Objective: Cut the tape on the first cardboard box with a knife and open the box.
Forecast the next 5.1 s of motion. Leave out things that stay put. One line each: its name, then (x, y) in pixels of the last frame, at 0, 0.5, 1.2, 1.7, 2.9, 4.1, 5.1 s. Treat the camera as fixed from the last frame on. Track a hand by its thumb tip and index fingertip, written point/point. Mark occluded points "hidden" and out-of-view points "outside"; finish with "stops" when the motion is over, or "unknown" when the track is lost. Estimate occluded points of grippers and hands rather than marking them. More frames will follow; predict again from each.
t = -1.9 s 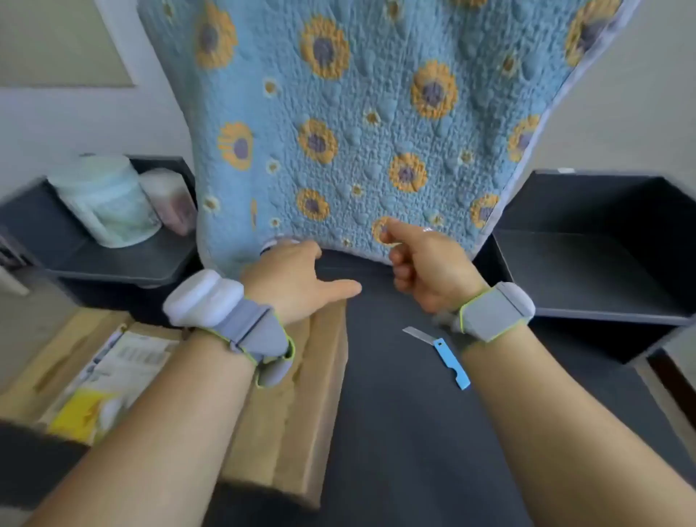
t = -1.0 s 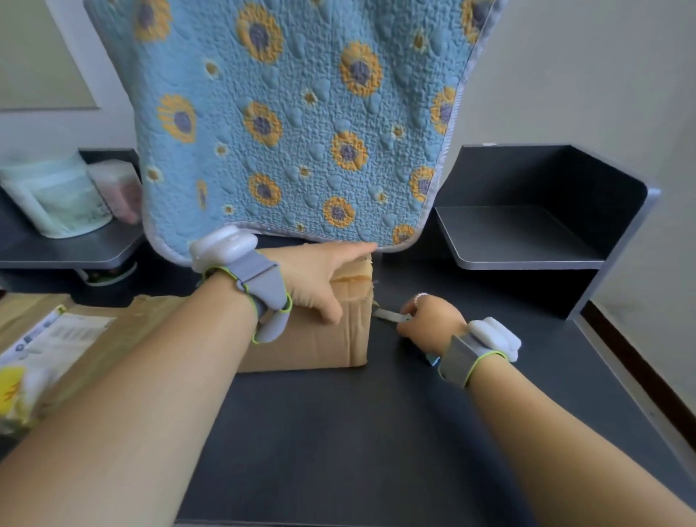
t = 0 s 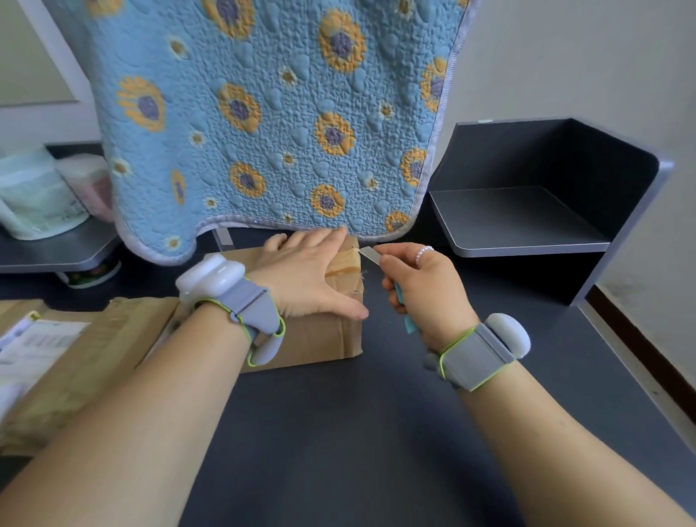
blue folding knife: (395, 285) (395, 287) (401, 283) (395, 296) (393, 275) (394, 282) (386, 296)
right hand: (384, 256)/(371, 250) (384, 259)/(369, 253) (388, 259)/(376, 255) (385, 266)/(372, 260) (383, 253)/(372, 248) (376, 259)/(363, 256) (369, 271)/(357, 269)

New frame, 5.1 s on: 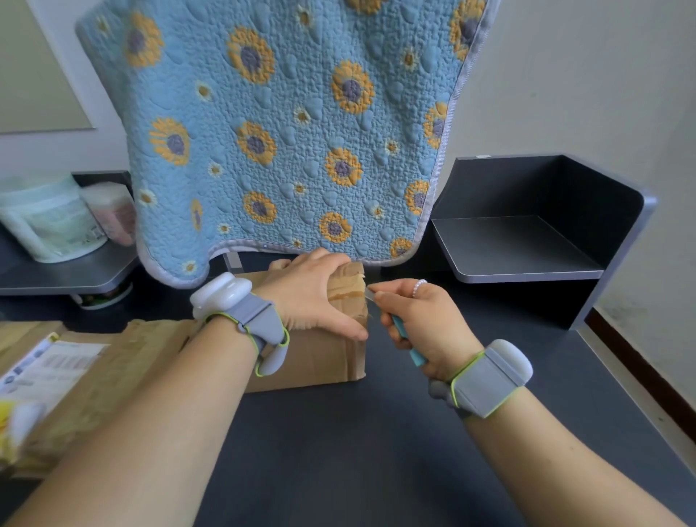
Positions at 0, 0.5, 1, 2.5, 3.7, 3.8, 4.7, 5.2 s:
small brown cardboard box: (304, 335) (304, 334) (306, 338) (392, 337) (393, 334) (381, 329) (363, 318) (355, 324)
blue folding knife: (396, 322) (399, 316) (400, 290) hidden (412, 307) (400, 300) hidden hidden
left hand: (369, 334)/(355, 259) (369, 333)/(353, 257) (374, 327)/(344, 252) (367, 270)/(327, 247) (354, 272)/(318, 251) (333, 272)/(308, 246) (316, 265)/(302, 241) (319, 268)/(332, 241)
right hand: (377, 296)/(365, 294) (380, 290)/(370, 290) (404, 273)/(392, 272) (384, 236)/(374, 235) (381, 260)/(375, 265) (366, 255)/(360, 262) (377, 284)/(373, 300) (366, 280)/(353, 291)

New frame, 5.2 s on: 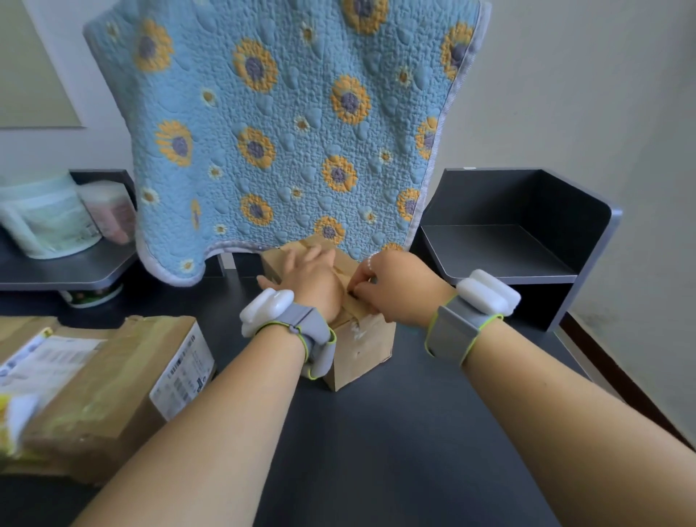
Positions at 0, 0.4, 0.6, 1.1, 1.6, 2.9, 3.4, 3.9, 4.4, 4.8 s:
small brown cardboard box: (348, 323) (350, 321) (342, 319) (331, 321) (326, 321) (325, 325) (321, 327) stops
blue folding knife: hidden (374, 306) (372, 297) (384, 300) (424, 309) (414, 314) (408, 318) (405, 335) (409, 331) (409, 326)
left hand: (315, 269)/(327, 243) (319, 274)/(322, 251) (311, 269)/(309, 264) (320, 267)/(319, 249) (376, 305)/(369, 259) (373, 349)/(372, 265) (376, 348)/(369, 266) stops
right hand: (361, 279)/(348, 290) (377, 294)/(370, 307) (373, 286)/(365, 290) (380, 286)/(370, 291) (410, 288)/(399, 286) (398, 292)/(389, 286) (396, 297)/(386, 288) (394, 309)/(384, 302) (393, 307)/(383, 303) (394, 299)/(384, 295)

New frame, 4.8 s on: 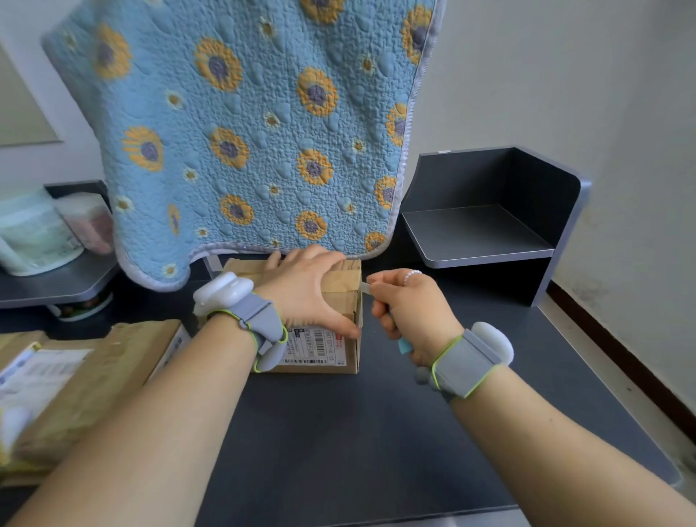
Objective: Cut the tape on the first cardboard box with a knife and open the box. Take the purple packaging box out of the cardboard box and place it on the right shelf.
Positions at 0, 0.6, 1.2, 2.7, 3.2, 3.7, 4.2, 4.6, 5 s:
small brown cardboard box: (302, 321) (295, 320) (316, 323) (307, 316) (287, 252) (305, 264) (303, 279) (293, 247) (265, 246)
blue folding knife: (386, 311) (389, 331) (390, 357) stops
shiny purple packaging box: hidden hidden hidden (300, 314) (300, 314) (291, 271) (294, 285) (268, 245) (306, 199)
left hand: (362, 333)/(347, 254) (365, 317)/(352, 286) (341, 270)/(340, 296) (254, 249)/(237, 257) (218, 236)/(215, 250) (241, 242)/(243, 258) (233, 246)/(227, 250) (214, 227)/(209, 244) (198, 237)/(200, 250)
right hand: (375, 287)/(365, 283) (397, 336)/(392, 321) (342, 282)/(340, 275) (289, 273)/(308, 280) (367, 274)/(358, 269) (326, 278)/(309, 262) (296, 288)/(298, 277) (278, 266)/(256, 224) (299, 185)/(322, 138)

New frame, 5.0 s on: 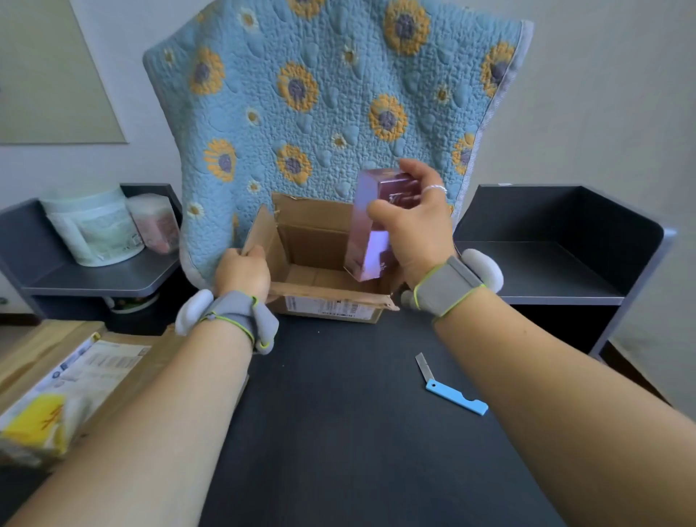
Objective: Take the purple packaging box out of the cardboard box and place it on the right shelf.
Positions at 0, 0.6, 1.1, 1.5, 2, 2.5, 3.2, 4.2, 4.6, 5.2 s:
small brown cardboard box: (321, 263) (343, 285) stops
shiny purple packaging box: (377, 223) (398, 237) (391, 328) (400, 335) (391, 355) (389, 370) (383, 356) (377, 340) (379, 348) (393, 334)
left hand: (255, 247)/(254, 259) (333, 246)/(335, 220) (419, 337)/(365, 279) (412, 357)/(386, 294) (409, 379)/(391, 315) (406, 388)/(407, 335) (392, 380)/(383, 322) (389, 366)/(360, 306) (391, 369)/(375, 317) (390, 361)/(384, 302)
right hand: (367, 207)/(393, 163) (429, 233)/(425, 230) (423, 345)/(418, 317) (399, 337)/(396, 318) (403, 344)/(400, 342) (404, 371)/(400, 354) (423, 329)/(416, 298) (398, 331)/(411, 343) (389, 351)/(383, 349) (406, 332)/(405, 342)

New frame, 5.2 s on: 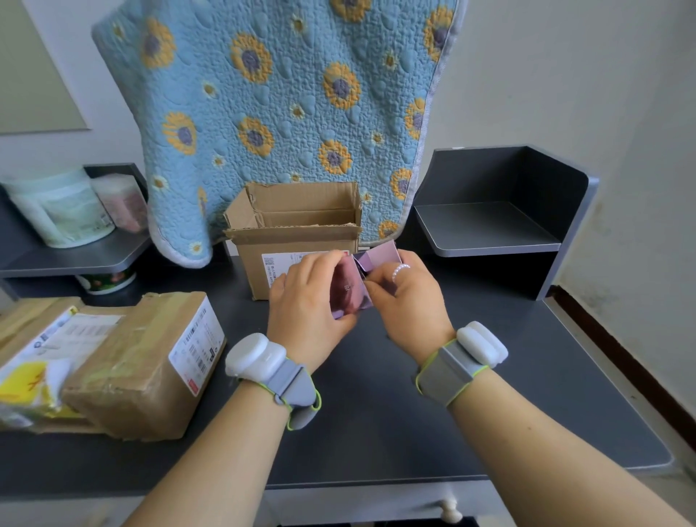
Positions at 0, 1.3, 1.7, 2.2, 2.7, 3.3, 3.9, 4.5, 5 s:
shiny purple packaging box: (350, 283) (338, 304) (333, 293) (327, 293) (338, 298) (323, 290) (311, 286) (306, 297) (329, 290)
purple cosmetic tube: hidden hidden hidden hidden (354, 291) (390, 251) (373, 269) (363, 279) (362, 266)
left hand: (352, 310)/(344, 258) (357, 337)/(325, 284) (353, 324)/(319, 270) (348, 322)/(321, 271) (349, 323)/(329, 276) (336, 314)/(307, 269) (323, 311)/(297, 267) (306, 322)/(303, 266) (349, 319)/(332, 267)
right hand: (365, 283)/(364, 292) (349, 303)/(339, 304) (351, 285)/(341, 280) (345, 292)/(333, 294) (365, 287)/(362, 299) (433, 254)/(429, 255) (403, 251)/(405, 232) (378, 254)/(357, 229) (377, 254)/(372, 225)

